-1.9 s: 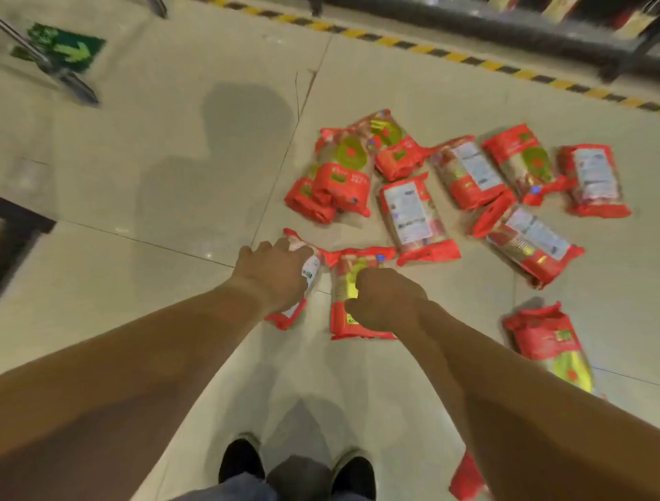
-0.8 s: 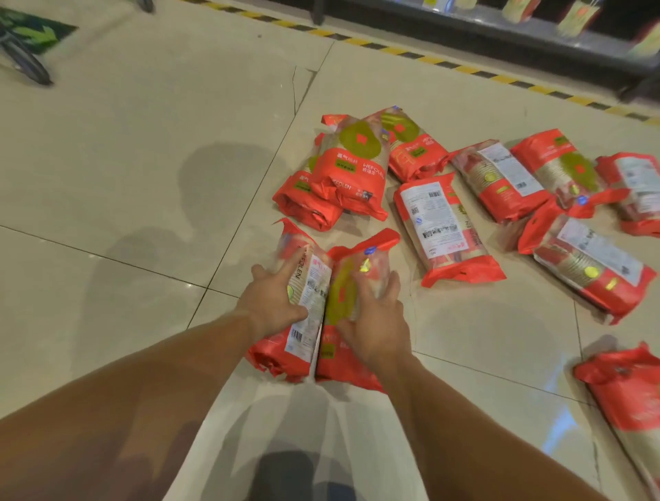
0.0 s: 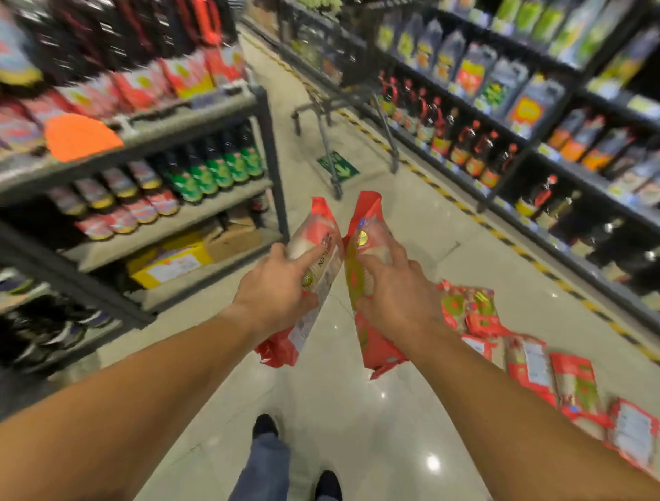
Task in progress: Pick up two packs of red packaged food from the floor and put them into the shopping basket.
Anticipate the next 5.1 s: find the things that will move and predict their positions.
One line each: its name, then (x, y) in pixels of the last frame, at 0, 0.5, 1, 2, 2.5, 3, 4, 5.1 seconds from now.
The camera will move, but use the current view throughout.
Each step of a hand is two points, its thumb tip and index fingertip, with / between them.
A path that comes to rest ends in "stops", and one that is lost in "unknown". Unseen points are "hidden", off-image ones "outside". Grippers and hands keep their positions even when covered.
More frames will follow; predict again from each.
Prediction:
red noodle pack: (307, 281) outside hidden outside outside outside hidden hidden
red noodle pack: (372, 284) outside hidden outside outside outside hidden hidden
left hand: (310, 293)/(319, 238) outside unknown
right hand: (355, 294)/(353, 254) outside unknown

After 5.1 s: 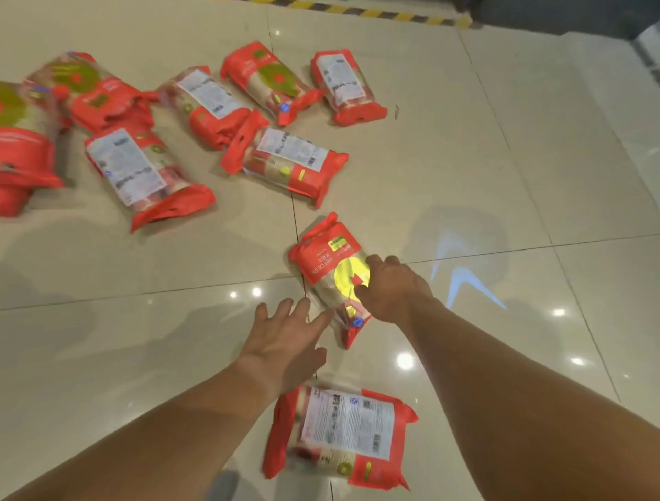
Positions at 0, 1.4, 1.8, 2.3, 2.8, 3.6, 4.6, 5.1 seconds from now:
red noodle pack: (338, 277) (348, 202) hidden hidden hidden hidden hidden hidden
red noodle pack: (341, 434) (279, 328) hidden hidden hidden hidden hidden hidden
left hand: (324, 343)/(333, 300) (282, 341)/(296, 282) unknown
right hand: (359, 283)/(372, 264) (345, 208)/(386, 182) unknown

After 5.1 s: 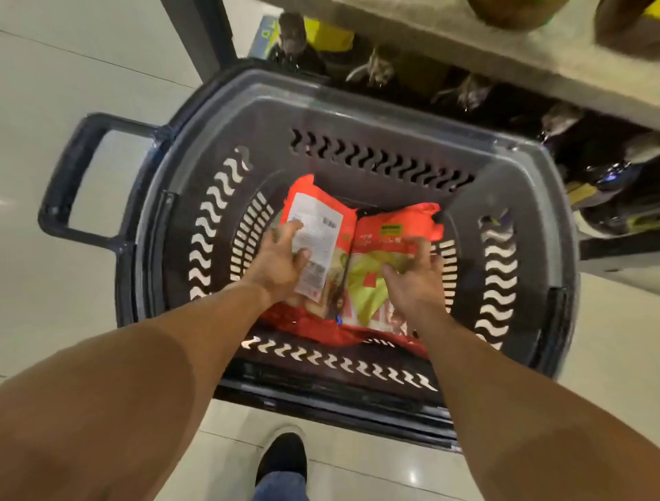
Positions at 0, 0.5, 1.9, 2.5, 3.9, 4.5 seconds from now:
red noodle pack: (384, 277) (410, 279) stops
left hand: (305, 253)/(294, 223) (430, 306)/(428, 220) unknown
right hand: (386, 264)/(409, 239) (482, 303)/(500, 232) unknown

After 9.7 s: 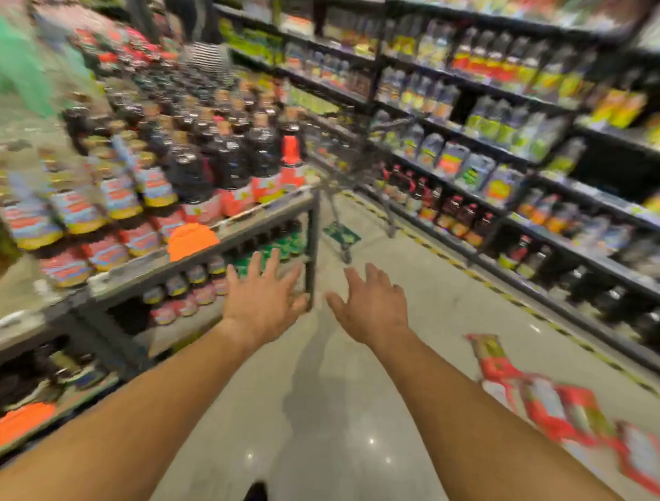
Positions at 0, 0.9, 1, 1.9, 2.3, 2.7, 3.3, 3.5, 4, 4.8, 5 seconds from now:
red noodle pack: (491, 354) (491, 354) (491, 354) (491, 354) (491, 354) (498, 354) (529, 316) (563, 291) (582, 260) outside outside
red noodle pack: (498, 395) (498, 395) (498, 395) (498, 395) (498, 395) (500, 400) (569, 338) (602, 309) (617, 270) outside outside
left hand: (308, 293)/(302, 260) (631, 299)/(636, 284) (640, 302)/(644, 287) (529, 360)/(527, 352) (506, 363)/(496, 347) (505, 363)/(487, 342) (530, 327)/(525, 307) (563, 303)/(557, 280) (581, 267)/(571, 232) outside outside
right hand: (330, 289)/(348, 266) outside outside (531, 369)/(536, 366) (501, 393)/(509, 385) (499, 396)/(511, 384) (561, 333)/(568, 318) (590, 302)/(595, 282) (606, 268)/(592, 233) outside/(287, 463) outside

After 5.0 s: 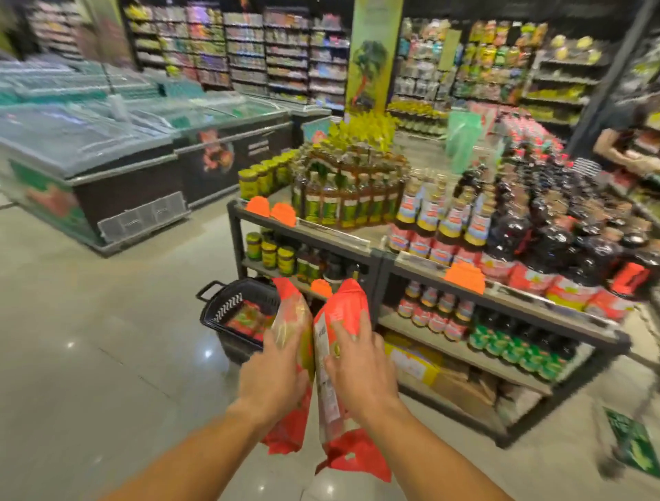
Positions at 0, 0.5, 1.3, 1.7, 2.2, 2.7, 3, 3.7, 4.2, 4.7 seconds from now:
red noodle pack: (292, 362) (236, 270) (237, 286) (243, 305) (236, 307) (236, 307) hidden hidden hidden hidden
red noodle pack: (344, 377) (272, 286) (257, 302) (267, 325) (263, 314) (263, 314) hidden hidden hidden hidden
left hand: (303, 369)/(301, 315) (243, 281)/(244, 251) (238, 294)/(240, 280) (240, 309)/(242, 298) (256, 288)/(262, 280) (311, 315)/(330, 293) (491, 454)/(531, 415) unknown
right hand: (332, 350)/(333, 315) (263, 271)/(264, 252) (254, 290)/(261, 283) (268, 317)/(277, 311) (260, 288)/(272, 277) (316, 332)/(354, 324) (486, 468)/(563, 480) unknown

